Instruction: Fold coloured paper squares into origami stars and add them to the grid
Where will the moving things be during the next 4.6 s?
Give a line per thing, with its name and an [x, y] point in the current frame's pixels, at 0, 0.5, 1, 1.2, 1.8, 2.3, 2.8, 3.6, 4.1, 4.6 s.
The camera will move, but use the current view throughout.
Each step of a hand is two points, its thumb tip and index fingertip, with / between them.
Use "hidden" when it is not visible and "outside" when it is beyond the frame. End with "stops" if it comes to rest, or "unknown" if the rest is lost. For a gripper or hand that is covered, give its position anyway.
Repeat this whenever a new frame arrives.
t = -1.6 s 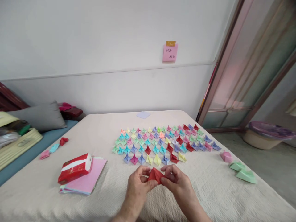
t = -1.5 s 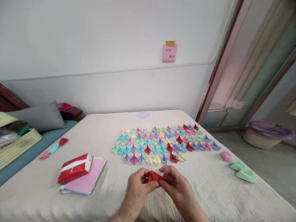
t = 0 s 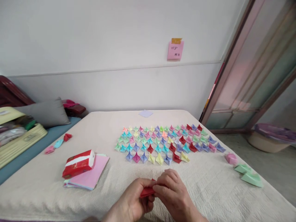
red folded origami paper: [148, 191] [159, 181] [160, 185] [159, 183] [156, 179] [160, 179] [160, 179] [163, 182] [166, 182] [162, 183]
left hand: [154, 183]/[154, 185] [161, 181]/[161, 171] [160, 180]/[156, 187] [167, 186]/[162, 185] [159, 179]/[159, 183] [159, 179]/[160, 182] [159, 182]/[160, 181] [160, 185]/[160, 175] [160, 175]/[165, 172] [159, 179]/[160, 180]
right hand: [157, 188]/[153, 192] [169, 180]/[164, 184] [165, 179]/[164, 191] [165, 178]/[168, 190] [167, 178]/[167, 184] [169, 181]/[169, 181] [169, 183]/[169, 183] [167, 185]/[169, 186] [167, 176]/[168, 189] [166, 178]/[168, 187]

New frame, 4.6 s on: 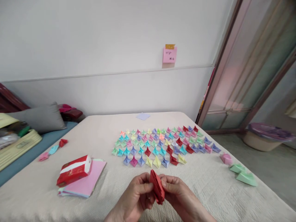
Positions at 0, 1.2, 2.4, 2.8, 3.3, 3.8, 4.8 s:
red folded origami paper: [158, 187] [155, 184] [155, 179] [157, 180] stops
right hand: [162, 181]/[164, 190] [157, 184]/[160, 178] [161, 179]/[165, 187] [160, 176]/[163, 182] [159, 181]/[161, 179] [160, 182]/[160, 183] [159, 185]/[162, 182]

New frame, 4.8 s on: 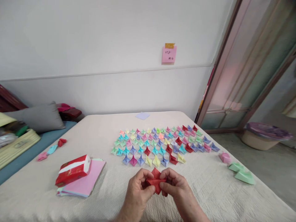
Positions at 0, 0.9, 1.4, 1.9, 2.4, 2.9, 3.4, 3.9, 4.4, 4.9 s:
red folded origami paper: [156, 181] [156, 181] [156, 182] [155, 184] [158, 177] [150, 173] [155, 180] [155, 186] [157, 189] [157, 189]
left hand: [157, 187]/[154, 181] [155, 183]/[154, 181] [154, 179]/[152, 181] [157, 184]/[152, 175] [156, 188]/[158, 180] [149, 175]/[150, 178] [156, 182]/[157, 180] [155, 183]/[157, 182] [156, 182]/[153, 188] [155, 182]/[156, 188]
right hand: [159, 184]/[162, 182] [159, 183]/[161, 182] [158, 184]/[162, 182] [157, 185]/[161, 179] [161, 178]/[166, 174] [161, 176]/[165, 170] [158, 181]/[160, 185] [159, 183]/[160, 185] [160, 185]/[161, 187] [160, 186]/[162, 189]

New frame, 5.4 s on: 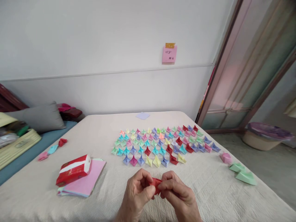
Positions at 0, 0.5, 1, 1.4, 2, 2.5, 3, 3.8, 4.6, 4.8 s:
red folded origami paper: [156, 184] [155, 183] [156, 186] [155, 187] [158, 189] [159, 191] [156, 180] [157, 181] [159, 188] [160, 189]
left hand: [155, 187]/[153, 187] [155, 185]/[150, 176] [159, 187]/[156, 184] [163, 189]/[157, 191] [158, 184]/[156, 191] [158, 184]/[156, 192] [157, 180]/[158, 185] [158, 186]/[159, 189] [158, 181]/[161, 185] [159, 184]/[159, 188]
right hand: [162, 189]/[159, 193] [159, 183]/[160, 183] [159, 182]/[163, 189] [157, 187]/[159, 193] [158, 187]/[161, 195] [159, 188]/[162, 195] [159, 180]/[160, 180] [163, 183]/[162, 182] [161, 182]/[163, 190] [160, 181]/[163, 191]

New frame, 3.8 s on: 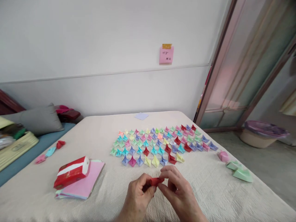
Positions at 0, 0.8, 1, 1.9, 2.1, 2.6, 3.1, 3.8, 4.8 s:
red folded origami paper: [155, 181] [157, 188] [157, 189] [155, 183] [154, 183] [155, 186] [154, 181] stops
left hand: [156, 185]/[157, 188] [156, 181]/[159, 185] [157, 184]/[157, 188] [157, 188]/[155, 188] [157, 187]/[155, 184] [155, 184]/[150, 172] [156, 185]/[151, 181] [156, 187]/[154, 185] [153, 184]/[153, 187]
right hand: [161, 183]/[159, 182] [159, 181]/[160, 190] [158, 181]/[161, 191] [157, 183]/[162, 187] [156, 184]/[161, 186] [154, 182]/[158, 189] [155, 185]/[159, 180] [155, 185]/[162, 186] [155, 186]/[154, 188]

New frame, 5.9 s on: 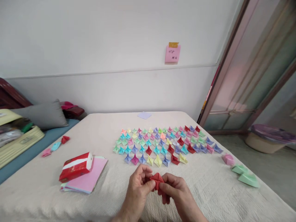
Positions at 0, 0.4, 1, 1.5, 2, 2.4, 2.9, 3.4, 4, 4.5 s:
red folded origami paper: [157, 181] [158, 180] [158, 178] [162, 191] [158, 183] [159, 182] [158, 182] [159, 188] [159, 184] [157, 184]
left hand: [156, 181]/[152, 173] [158, 180]/[156, 176] [160, 180]/[159, 179] [158, 189]/[160, 171] [158, 182]/[157, 185] [159, 180]/[160, 178] [160, 185]/[159, 185] [158, 188]/[155, 188] [160, 187]/[160, 185] [157, 183]/[156, 172]
right hand: [158, 183]/[160, 190] [156, 180]/[160, 189] [157, 178]/[162, 189] [160, 189]/[159, 185] [157, 188]/[159, 188] [161, 184]/[162, 184] [159, 181]/[160, 183] [161, 188]/[164, 192] [165, 189]/[161, 194] [161, 188]/[159, 186]

